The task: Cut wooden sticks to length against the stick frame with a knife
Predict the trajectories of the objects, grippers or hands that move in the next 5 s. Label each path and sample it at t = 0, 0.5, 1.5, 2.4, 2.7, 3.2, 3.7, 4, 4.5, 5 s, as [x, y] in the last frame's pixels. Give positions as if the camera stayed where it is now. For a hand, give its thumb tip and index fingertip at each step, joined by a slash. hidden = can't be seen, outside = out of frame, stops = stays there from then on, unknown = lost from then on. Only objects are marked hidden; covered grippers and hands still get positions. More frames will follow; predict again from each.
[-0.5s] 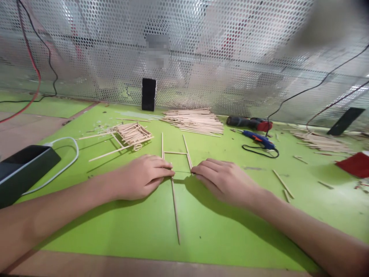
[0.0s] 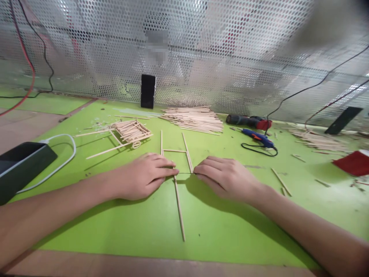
red utility knife: [201, 175] [197, 177] [237, 178] [243, 180] [219, 176] [200, 192] [199, 194] [207, 193] [207, 193] [205, 198]
thin wooden stick: [179, 203] [183, 201] [202, 178] [199, 167] [191, 209] [190, 219] [189, 221] [189, 220] [188, 220] [184, 234]
left hand: [166, 177]/[178, 173] [170, 182]/[181, 170] [168, 167]/[167, 170] [161, 162]/[167, 159] [167, 185]/[169, 189] [165, 186]/[168, 193] [166, 188]/[167, 193] [166, 187]/[167, 193] [164, 184]/[166, 192] [163, 184]/[167, 195]
right hand: [198, 174]/[195, 174] [194, 177]/[190, 177] [212, 155]/[210, 163] [222, 166]/[221, 168] [206, 174]/[204, 180] [195, 195]/[191, 197] [197, 199]/[189, 204] [197, 202]/[188, 208] [196, 202]/[188, 208] [194, 204]/[184, 212]

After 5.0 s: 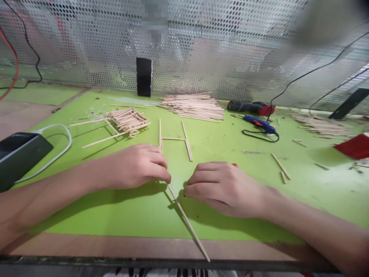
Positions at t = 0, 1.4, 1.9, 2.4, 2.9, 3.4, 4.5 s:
thin wooden stick: [184, 215] [187, 216] [186, 220] [185, 219] [187, 222] stops
left hand: [162, 170]/[167, 181] [167, 177]/[168, 183] [165, 175]/[167, 185] [166, 178]/[167, 185] [169, 183]/[168, 186] [169, 185]/[169, 190] [172, 181]/[171, 185]
right hand: [194, 188]/[184, 195] [190, 191]/[182, 195] [189, 195]/[181, 199] [190, 198]/[183, 202] [189, 197]/[182, 202] [189, 197]/[181, 202] [189, 197]/[184, 202]

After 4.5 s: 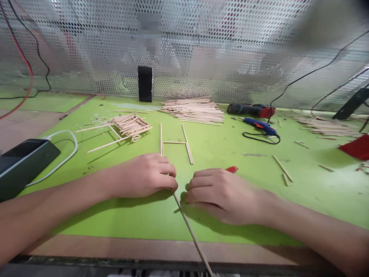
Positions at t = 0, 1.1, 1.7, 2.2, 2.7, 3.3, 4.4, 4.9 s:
red utility knife: [208, 189] [211, 184] [211, 183] [211, 182] [204, 184] [215, 179] [232, 149] [241, 156]
thin wooden stick: [189, 227] [179, 203] [179, 204] [179, 201] [175, 199] [185, 191] [178, 167] [181, 169]
left hand: [173, 184]/[172, 188] [173, 174]/[176, 173] [178, 184]/[172, 181] [178, 185]/[170, 190] [172, 186]/[165, 190] [180, 179]/[174, 182] [170, 164]/[165, 164] [174, 170]/[165, 173]
right hand: [190, 200]/[185, 205] [188, 183]/[184, 188] [188, 183]/[183, 188] [187, 182]/[184, 187] [180, 183]/[181, 189] [194, 177]/[193, 184] [211, 140]/[209, 146] [192, 172]/[190, 175]

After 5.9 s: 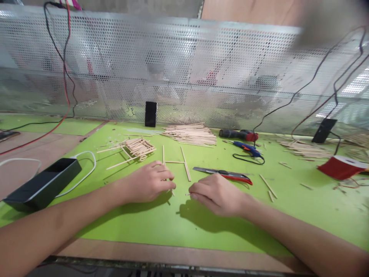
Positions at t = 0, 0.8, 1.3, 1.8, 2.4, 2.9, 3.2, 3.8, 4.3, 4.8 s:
H-shaped stick frame: [175, 162] [176, 163] [181, 172] [186, 179] [186, 183] stops
thin wooden stick: [172, 191] [173, 189] [173, 187] [180, 198] [182, 200] [175, 201] stops
short wooden stick piece: [189, 194] [188, 182] [191, 180] [192, 199] [190, 200] [188, 201] [188, 201] [182, 201] [184, 200] [188, 196]
left hand: [167, 185]/[172, 188] [164, 175]/[169, 169] [166, 184]/[172, 180] [169, 189]/[175, 185] [171, 196]/[176, 188] [172, 198]/[176, 194] [172, 199]/[175, 194] [171, 198]/[173, 194] stops
right hand: [191, 193]/[192, 198] [189, 181]/[186, 180] [191, 182]/[194, 185] [188, 205]/[181, 198] [184, 204]/[183, 197] [185, 202]/[176, 196] [185, 202]/[175, 196] [186, 199]/[181, 199] [186, 199]/[180, 203] [190, 198]/[183, 199]

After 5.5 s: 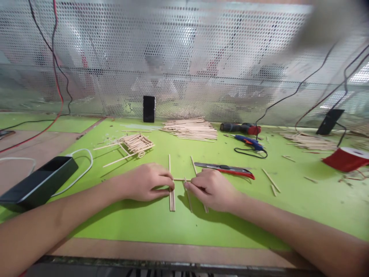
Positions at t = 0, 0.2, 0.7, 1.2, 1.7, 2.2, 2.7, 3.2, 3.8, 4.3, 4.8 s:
short wooden stick piece: [189, 195] [188, 195] [180, 197] [175, 197] [176, 198] stops
left hand: [170, 193]/[173, 190] [170, 193]/[172, 191] [171, 193]/[174, 191] [171, 193]/[173, 191] [171, 194]/[176, 185] [171, 194]/[175, 187] [172, 194]/[175, 189] [175, 194]/[176, 189] [182, 208]/[180, 186] [181, 208]/[178, 172] [185, 208]/[179, 178]
right hand: [185, 183]/[200, 196] [186, 184]/[191, 191] [186, 195]/[177, 194] [185, 199]/[172, 195] [185, 198]/[172, 193] [185, 198]/[172, 193] [185, 199]/[170, 193] [186, 198]/[169, 193] [187, 199]/[173, 195] stops

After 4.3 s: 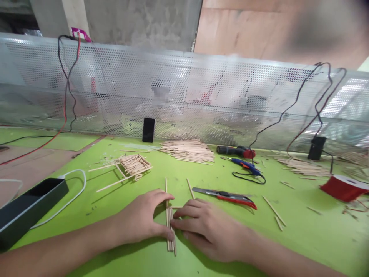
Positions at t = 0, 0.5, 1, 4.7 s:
left hand: [178, 246]/[174, 198] [182, 247]/[175, 205] [181, 246]/[176, 218] [172, 221]/[172, 215]

